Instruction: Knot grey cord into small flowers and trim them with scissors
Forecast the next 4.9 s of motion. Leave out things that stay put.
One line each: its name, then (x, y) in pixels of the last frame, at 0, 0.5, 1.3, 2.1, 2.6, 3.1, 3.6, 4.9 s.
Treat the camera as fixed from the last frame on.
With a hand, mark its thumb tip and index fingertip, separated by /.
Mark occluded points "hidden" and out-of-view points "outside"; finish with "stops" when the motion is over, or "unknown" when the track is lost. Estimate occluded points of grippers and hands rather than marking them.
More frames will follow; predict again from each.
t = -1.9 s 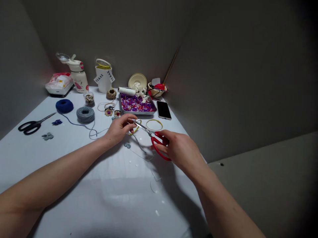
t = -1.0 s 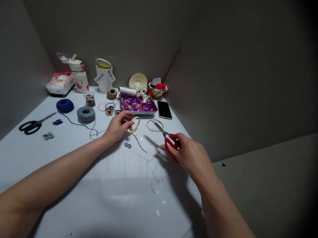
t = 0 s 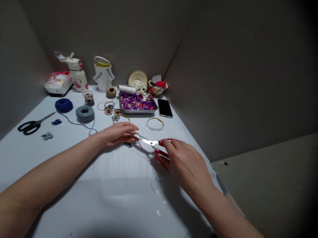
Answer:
red-handled scissors: (157, 146) (155, 145) (156, 144) (180, 134) stops
loose length of grey cord: (139, 141) (137, 140) (137, 140) (137, 140) (137, 140) (132, 134) (131, 134) (129, 133)
left hand: (138, 129)/(138, 129) (136, 131)/(137, 131) (137, 134)/(137, 134) (136, 133)/(134, 135) (135, 137)/(134, 138) (128, 139)/(130, 141) (127, 140)/(128, 141) (125, 142)/(126, 146)
right hand: (163, 151)/(161, 146) (161, 151)/(159, 144) (158, 152)/(160, 143) (179, 138)/(188, 142) (149, 129)/(147, 130) (136, 136)/(135, 140) (134, 137)/(135, 141) (133, 144)/(134, 149)

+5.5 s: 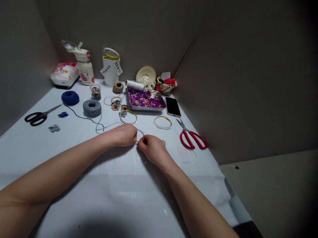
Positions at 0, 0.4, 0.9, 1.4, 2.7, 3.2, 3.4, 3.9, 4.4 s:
left hand: (133, 139)/(133, 144) (132, 140)/(133, 142) (132, 139)/(133, 140) (133, 140)/(133, 141) (136, 135)/(138, 137) (134, 140)/(136, 139) (133, 141)/(137, 141) stops

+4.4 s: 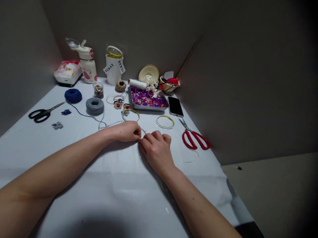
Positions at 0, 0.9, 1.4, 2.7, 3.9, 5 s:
small grey knotted flower with thread: (139, 141) (139, 141) (139, 140) (148, 131) (153, 132) (154, 139)
loose length of grey cord: (143, 130) (142, 130) (143, 131) (150, 137) (114, 124) (114, 124)
left hand: (138, 138)/(138, 141) (137, 137)/(139, 141) (138, 135)/(141, 138) (147, 132)/(145, 134) (151, 132)/(151, 126) (153, 137)/(153, 131)
right hand: (141, 141)/(141, 143) (143, 141)/(141, 142) (142, 140)/(141, 142) (154, 131)/(149, 132) (156, 130)/(153, 136) (154, 136)/(153, 141)

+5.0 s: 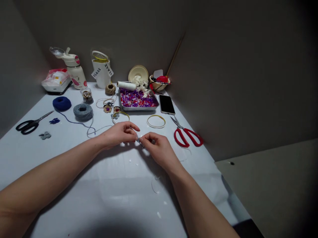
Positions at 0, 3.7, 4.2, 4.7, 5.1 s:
small grey knotted flower with thread: (139, 141) (131, 153) stops
loose length of grey cord: (101, 129) (101, 129) (101, 129) (101, 129) (130, 129)
right hand: (140, 137)/(140, 143) (82, 229)/(82, 204) (58, 207)/(72, 160) (139, 126)/(131, 131) (130, 123)/(127, 123)

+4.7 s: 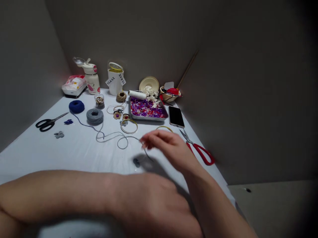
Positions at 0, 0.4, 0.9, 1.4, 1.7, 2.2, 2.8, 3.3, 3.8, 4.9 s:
yellow and white bangle ring: (129, 126) (132, 124) (148, 131) stops
loose length of grey cord: (123, 138) (138, 138) (142, 146) (141, 135) (141, 131) (141, 132) (139, 131) (144, 138) (144, 136) (110, 133)
left hand: outside/(166, 230) (138, 137)/(141, 138) (142, 143)/(143, 145) (135, 133)/(137, 136) (132, 129)/(134, 132) (133, 131)/(136, 133) (137, 135)/(142, 129) (145, 140)/(147, 141) (139, 137)/(141, 139) (136, 135)/(137, 136)
right hand: (148, 137)/(140, 141) (138, 132)/(135, 132) (157, 135)/(151, 137) (147, 136)/(144, 131) (152, 133)/(149, 135) (150, 134)/(147, 132) (148, 136)/(148, 134) (144, 139)/(148, 136) (153, 134)/(152, 133) (161, 135)/(158, 131)

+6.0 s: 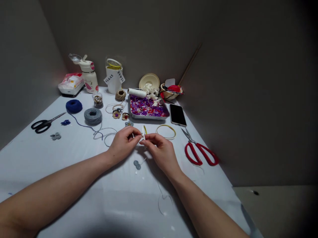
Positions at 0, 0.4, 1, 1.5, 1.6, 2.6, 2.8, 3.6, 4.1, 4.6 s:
yellow and white bangle ring: (144, 134) (144, 135) (143, 137) (144, 137) (144, 137) (147, 147) (147, 148) (148, 150) stops
right hand: (142, 140)/(143, 139) (142, 141)/(142, 140) (140, 143)/(142, 141) (144, 140)/(145, 134) (144, 140)/(144, 135) (148, 136)/(148, 139) (149, 136)/(148, 139) (147, 138)/(146, 141) (146, 141)/(144, 144) (146, 140)/(144, 143)

